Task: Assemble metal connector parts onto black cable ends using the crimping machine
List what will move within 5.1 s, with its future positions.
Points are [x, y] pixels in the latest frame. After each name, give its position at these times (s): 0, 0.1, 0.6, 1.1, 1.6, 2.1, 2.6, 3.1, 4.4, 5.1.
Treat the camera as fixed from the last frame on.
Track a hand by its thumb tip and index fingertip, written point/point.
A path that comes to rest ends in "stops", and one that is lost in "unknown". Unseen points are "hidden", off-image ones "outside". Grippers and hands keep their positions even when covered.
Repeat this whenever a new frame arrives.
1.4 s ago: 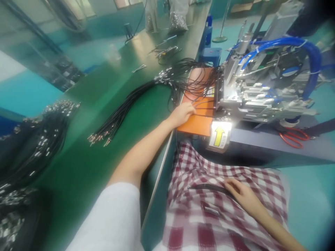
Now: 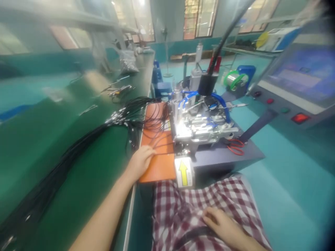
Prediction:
thin black cable: [155, 154] [157, 153] [158, 146] [158, 143] [156, 145] [144, 187] [147, 175] [154, 167] [157, 161] [155, 163]
left hand: [153, 153]/[159, 155] [153, 153]/[159, 155] [155, 147]/[159, 148] [154, 144]/[159, 145] [156, 145]/[160, 146] [156, 146]/[160, 146] [158, 146]/[161, 143] [183, 177]/[185, 182] [191, 177]/[187, 183] [188, 167]/[185, 175]
right hand: [205, 216]/[205, 224] [204, 213]/[206, 221] [203, 211]/[204, 219] [203, 211]/[204, 218] [174, 215]/[172, 221] [164, 247]/[159, 250] [187, 196]/[186, 196] [193, 173]/[192, 176] [193, 165]/[185, 170] [196, 174]/[188, 166]

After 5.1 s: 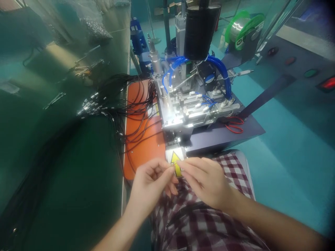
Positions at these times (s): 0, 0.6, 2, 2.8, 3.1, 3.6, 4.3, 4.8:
thin black cable: [132, 169] [133, 163] [132, 151] [133, 152] [134, 151] [133, 152] [135, 153] [136, 152]
left hand: [176, 168]/[173, 176] [178, 160]/[175, 161] [175, 139]/[172, 146] [174, 138]/[171, 146] [175, 138]/[171, 145] [174, 138]/[172, 144] [178, 144]/[176, 147] [178, 146]/[177, 143]
right hand: [187, 172]/[177, 165] [177, 157]/[178, 164] [176, 142]/[177, 147] [184, 143]/[175, 139] [184, 142]/[177, 137] [184, 145]/[175, 140] [180, 143]/[180, 147] [181, 148]/[183, 147]

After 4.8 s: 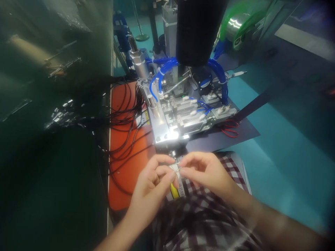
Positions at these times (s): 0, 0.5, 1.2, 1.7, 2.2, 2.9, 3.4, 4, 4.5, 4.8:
thin black cable: [120, 188] [121, 189] [122, 189] [122, 191] [123, 193] [123, 192] [119, 190] [116, 194] [112, 193] [114, 187]
left hand: [175, 170]/[173, 164] [179, 173]/[177, 166] [182, 181]/[178, 169] [185, 178]/[181, 175] [186, 186]/[183, 189] [188, 186]/[183, 183] [177, 170]/[174, 176] [173, 166]/[170, 171] [166, 165]/[167, 169] [165, 165]/[163, 175]
right hand: [178, 173]/[180, 170] [181, 175]/[182, 176] [181, 178]/[186, 181] [186, 172]/[190, 176] [188, 176]/[190, 181] [183, 179]/[188, 184] [179, 159]/[183, 167] [173, 169]/[176, 173] [170, 168]/[172, 174] [170, 168]/[171, 176]

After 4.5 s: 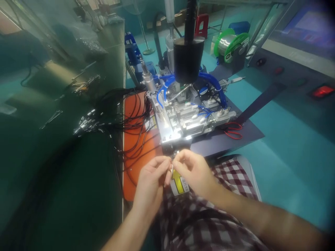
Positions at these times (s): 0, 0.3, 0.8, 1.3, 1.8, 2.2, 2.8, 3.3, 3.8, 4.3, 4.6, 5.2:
thin black cable: [130, 179] [131, 174] [133, 181] [133, 176] stops
left hand: [171, 159]/[172, 163] [170, 159]/[168, 167] [179, 156]/[175, 155] [165, 157]/[174, 154] stops
right hand: [174, 163]/[176, 168] [174, 162]/[175, 169] [179, 157]/[180, 161] [181, 152]/[185, 156] [180, 152]/[183, 155] [182, 153]/[184, 155] stops

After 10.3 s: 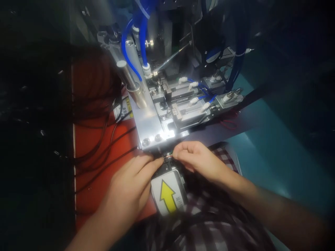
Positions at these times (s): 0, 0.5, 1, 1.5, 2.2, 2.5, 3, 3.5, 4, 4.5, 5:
right hand: [174, 156]/[176, 161] [175, 154]/[170, 150] [177, 154]/[175, 154] [174, 155]/[175, 158] [173, 153]/[174, 159] [173, 151]/[173, 152] [173, 153]/[173, 157] [173, 153]/[174, 157] [168, 153]/[169, 158] [169, 157]/[169, 159] [170, 154]/[171, 157]

